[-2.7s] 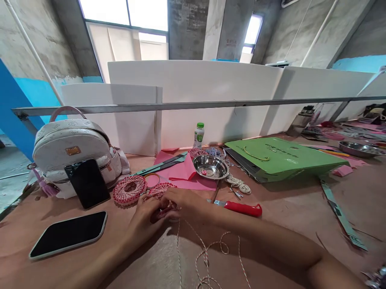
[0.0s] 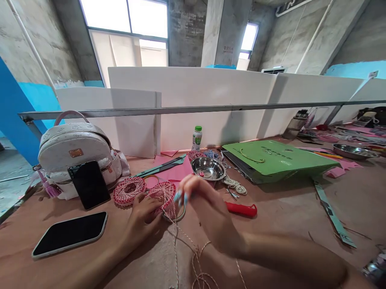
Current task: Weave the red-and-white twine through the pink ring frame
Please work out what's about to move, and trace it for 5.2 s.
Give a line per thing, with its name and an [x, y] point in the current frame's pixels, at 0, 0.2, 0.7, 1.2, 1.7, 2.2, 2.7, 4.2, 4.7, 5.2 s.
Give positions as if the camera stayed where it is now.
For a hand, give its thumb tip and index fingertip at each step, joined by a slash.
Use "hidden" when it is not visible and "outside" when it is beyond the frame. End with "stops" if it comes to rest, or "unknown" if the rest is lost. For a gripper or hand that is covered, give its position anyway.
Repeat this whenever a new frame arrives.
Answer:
red-and-white twine: [196, 258] [195, 257] [197, 255] [199, 255] [198, 256] [194, 263] [193, 262] [176, 259] [177, 245] [176, 244]
right hand: [190, 200]/[186, 208] [176, 194]/[177, 191] [180, 197]/[177, 195] [193, 190]/[187, 189] [172, 206]/[169, 207] [216, 156]/[219, 160] [167, 213]/[166, 213] [173, 208]/[171, 203] [200, 165]/[202, 171] [170, 214]/[166, 212]

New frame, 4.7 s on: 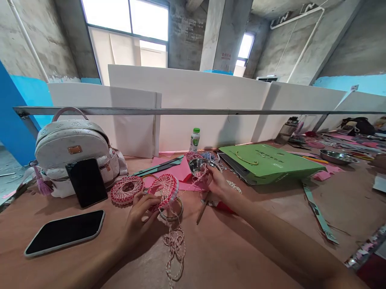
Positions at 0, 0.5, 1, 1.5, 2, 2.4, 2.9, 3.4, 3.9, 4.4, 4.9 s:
red-and-white twine: [174, 242] [174, 241] [164, 225] [164, 225] [162, 221] [160, 223] [168, 242] [168, 239] [162, 230] [195, 185] [171, 217]
right hand: [198, 165]/[200, 171] [168, 213]/[164, 211] [202, 161]/[205, 166] [163, 210]/[161, 208] [207, 157]/[208, 160] [165, 210]/[164, 211] [195, 165]/[195, 166] [174, 193]/[174, 191] [167, 207]/[164, 202] [193, 166]/[194, 167] [168, 215]/[169, 219]

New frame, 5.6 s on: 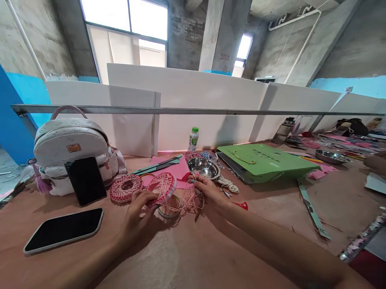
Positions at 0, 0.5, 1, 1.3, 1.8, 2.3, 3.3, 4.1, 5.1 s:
pink woven ring frame: [162, 188] [160, 186] [160, 186] [160, 187] [163, 189] [163, 190] [163, 191] [174, 205] [177, 209]
red-and-white twine: [191, 201] [182, 210] [188, 194] [182, 203] [182, 215] [204, 233] [208, 229] [213, 232] [213, 232]
right hand: [190, 182]/[188, 179] [164, 208]/[162, 208] [188, 175]/[190, 177] [180, 187]/[179, 187] [180, 241]/[184, 248] [229, 257]/[217, 267] [210, 208]/[205, 208] [200, 192]/[196, 194] [197, 197]/[196, 188]

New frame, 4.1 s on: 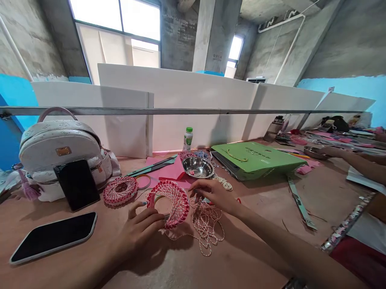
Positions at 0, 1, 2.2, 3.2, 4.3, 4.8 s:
red-and-white twine: [207, 224] [207, 224] [207, 224] [207, 224] hidden [203, 234]
left hand: [165, 235]/[167, 225] [164, 233]/[168, 229] [166, 243]/[170, 231] [166, 239]/[170, 231] [164, 225]/[170, 222] [170, 232]/[174, 223]
right hand: [193, 190]/[190, 192] [191, 195]/[190, 186] [187, 199]/[185, 196] [189, 202]/[186, 191] unknown

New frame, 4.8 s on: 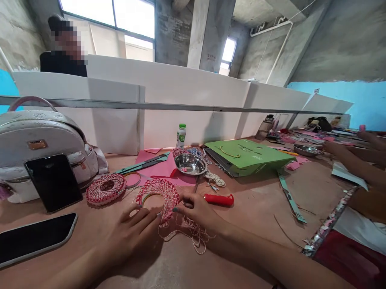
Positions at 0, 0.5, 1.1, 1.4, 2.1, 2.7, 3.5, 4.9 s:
pink woven ring frame: [158, 200] [156, 197] [155, 195] [157, 199] [158, 202] [160, 205] [151, 199] [149, 192]
red-and-white twine: [194, 231] [193, 228] [192, 225] [191, 232] [191, 229] [193, 232] [173, 239] [168, 211]
left hand: [158, 230]/[163, 221] [157, 226]/[160, 218] [155, 219]/[159, 218] [155, 230]/[161, 222] [157, 234]/[165, 224] [161, 242]/[170, 232] [152, 218]/[158, 217] [154, 207]/[156, 207]

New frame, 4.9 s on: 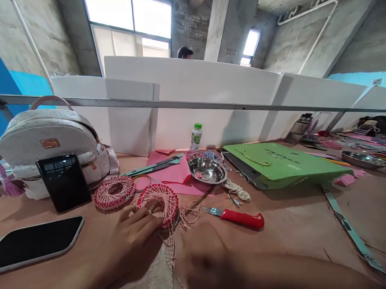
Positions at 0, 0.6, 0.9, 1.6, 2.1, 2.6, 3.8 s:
red-and-white twine: [179, 230] [183, 243] [183, 247] [181, 245] [181, 244] [187, 243] [174, 231]
left hand: [163, 225]/[165, 224] [158, 238]/[165, 228] [159, 230]/[165, 227] [161, 229]/[167, 227] [153, 228]/[165, 227] [157, 224]/[166, 227] [155, 221]/[162, 221]
right hand: [175, 254]/[167, 249] [181, 209]/[178, 206] [181, 205]/[178, 205] [185, 194]/[178, 199] [183, 211]/[180, 213] [185, 202]/[177, 208] [183, 280]/[178, 288]

